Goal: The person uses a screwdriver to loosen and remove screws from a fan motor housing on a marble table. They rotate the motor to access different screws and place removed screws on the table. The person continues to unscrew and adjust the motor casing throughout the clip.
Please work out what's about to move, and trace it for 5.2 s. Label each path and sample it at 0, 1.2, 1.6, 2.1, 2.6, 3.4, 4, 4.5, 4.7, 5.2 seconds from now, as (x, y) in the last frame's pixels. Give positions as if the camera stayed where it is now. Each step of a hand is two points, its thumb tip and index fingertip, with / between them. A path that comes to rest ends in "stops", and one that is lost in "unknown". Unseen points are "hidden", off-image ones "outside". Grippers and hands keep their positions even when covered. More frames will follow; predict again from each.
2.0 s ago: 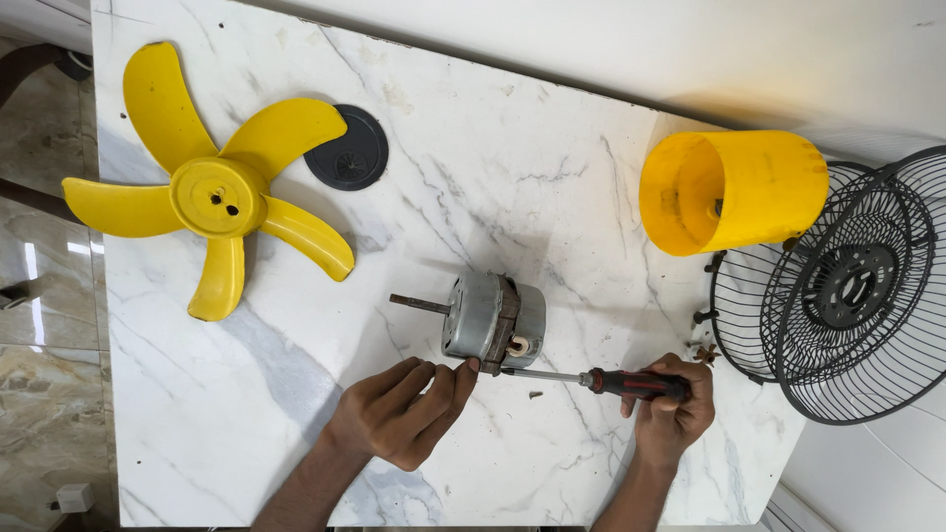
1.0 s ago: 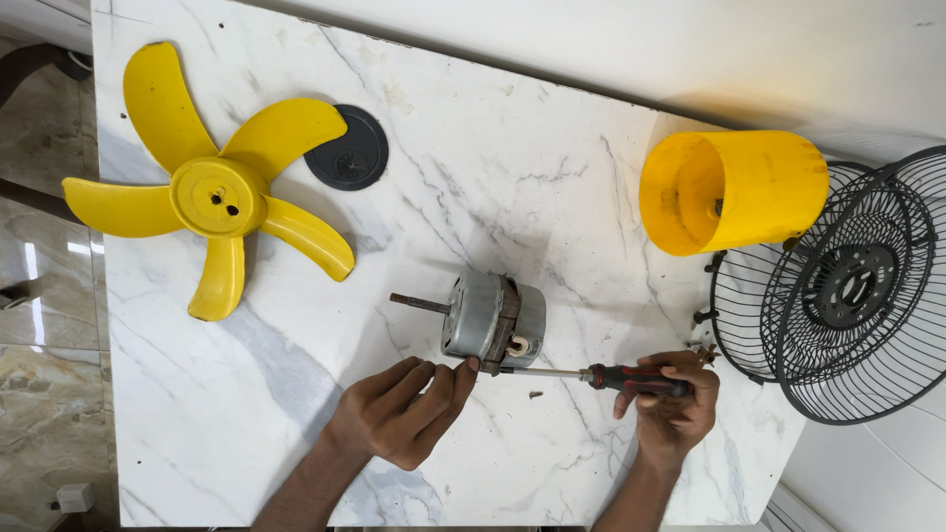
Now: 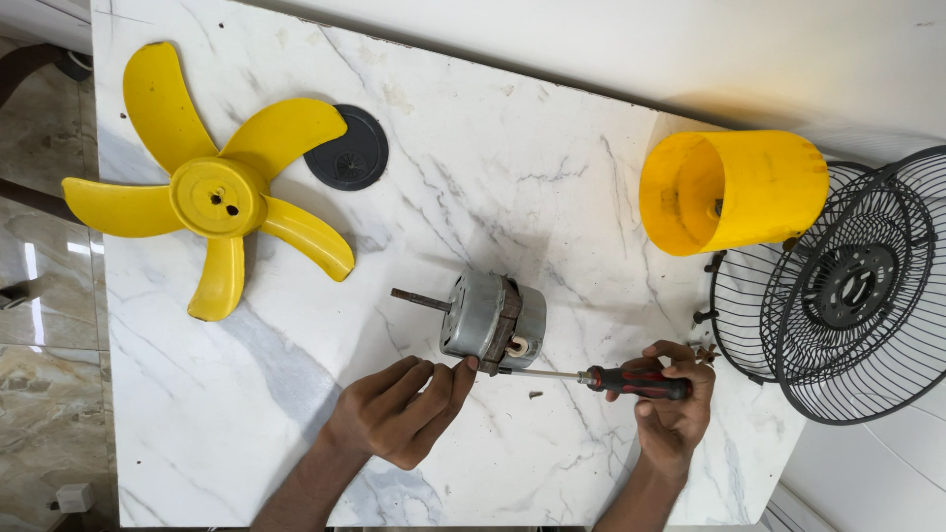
gray metal fan motor: (494, 319) (494, 319) (494, 319) (495, 318) (495, 319) (502, 326) (508, 332) stops
red and black screwdriver: (600, 378) (602, 384) (603, 392) (593, 393) (593, 395) (611, 402) (604, 395) stops
left hand: (453, 374)/(469, 361) (449, 376)/(467, 360) (448, 377)/(466, 358) (465, 368)/(474, 358) (461, 371)/(460, 362) (468, 380)/(475, 370) (473, 383)/(478, 373) stops
right hand: (648, 409)/(665, 370) (665, 404)/(676, 370) (655, 417)/(670, 397) (618, 423)/(638, 382) (616, 391)/(626, 384) (643, 402)/(645, 388) (615, 380)/(632, 380) (614, 382)/(632, 383) (616, 400)/(637, 383) (616, 401)/(636, 389)

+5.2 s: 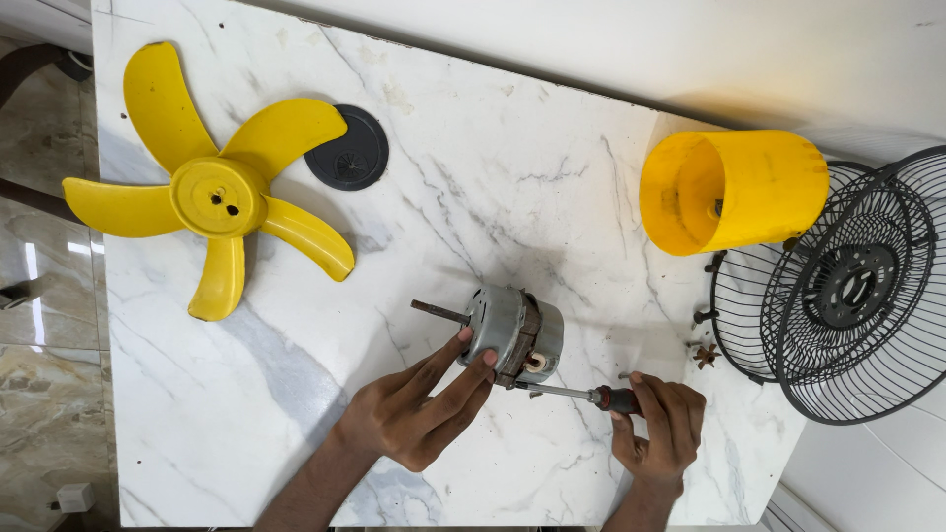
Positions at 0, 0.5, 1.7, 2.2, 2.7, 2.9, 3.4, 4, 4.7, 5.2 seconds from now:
right hand: (619, 402)/(639, 390) (616, 395)/(634, 384) (606, 388)/(636, 393) (609, 400)/(635, 397) (628, 393)/(635, 397) (622, 401)/(652, 392) (678, 433)/(682, 412) (678, 428)/(679, 391) (664, 432)/(685, 405) (658, 423)/(677, 399)

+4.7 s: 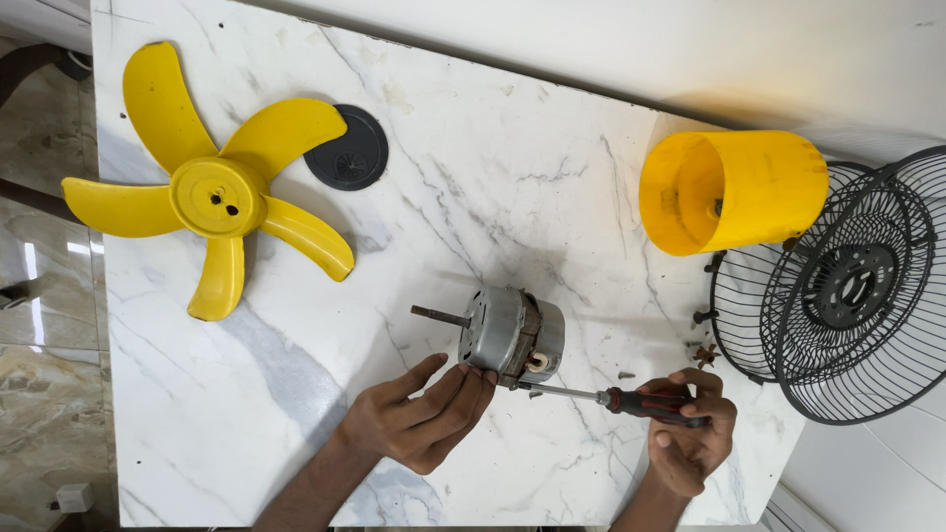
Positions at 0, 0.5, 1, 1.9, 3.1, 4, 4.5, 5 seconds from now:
right hand: (664, 431)/(685, 404) (658, 422)/(676, 398) (656, 415)/(674, 386) (655, 414)/(676, 393) (662, 431)/(669, 395) (663, 424)/(671, 388) (665, 427)/(676, 385) (650, 424)/(688, 392)

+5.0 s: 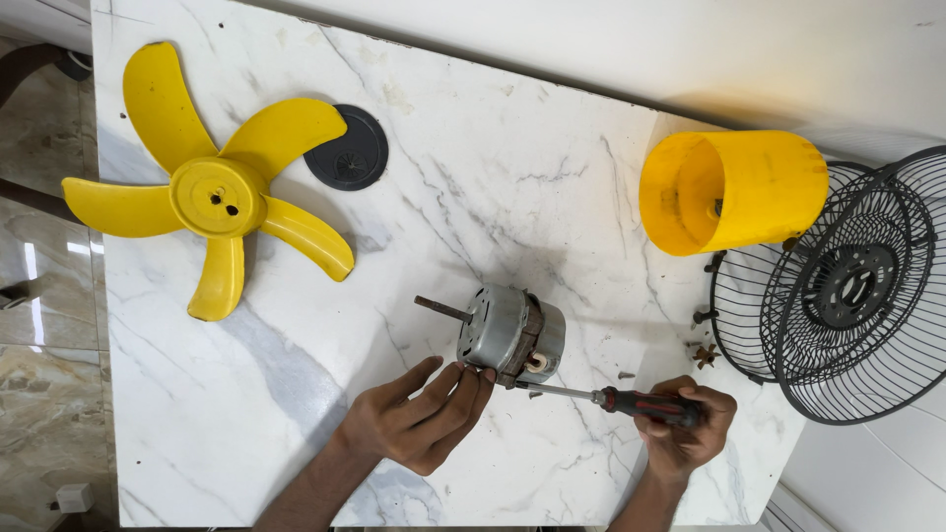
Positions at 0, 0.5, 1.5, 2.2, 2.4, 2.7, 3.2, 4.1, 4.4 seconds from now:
right hand: (650, 425)/(688, 392) (682, 415)/(672, 377) (680, 415)/(673, 381) (672, 418)/(677, 384) (667, 416)/(680, 386) (665, 411)/(675, 381) (663, 411)/(674, 378) (666, 408)/(664, 379) (648, 409)/(663, 383)

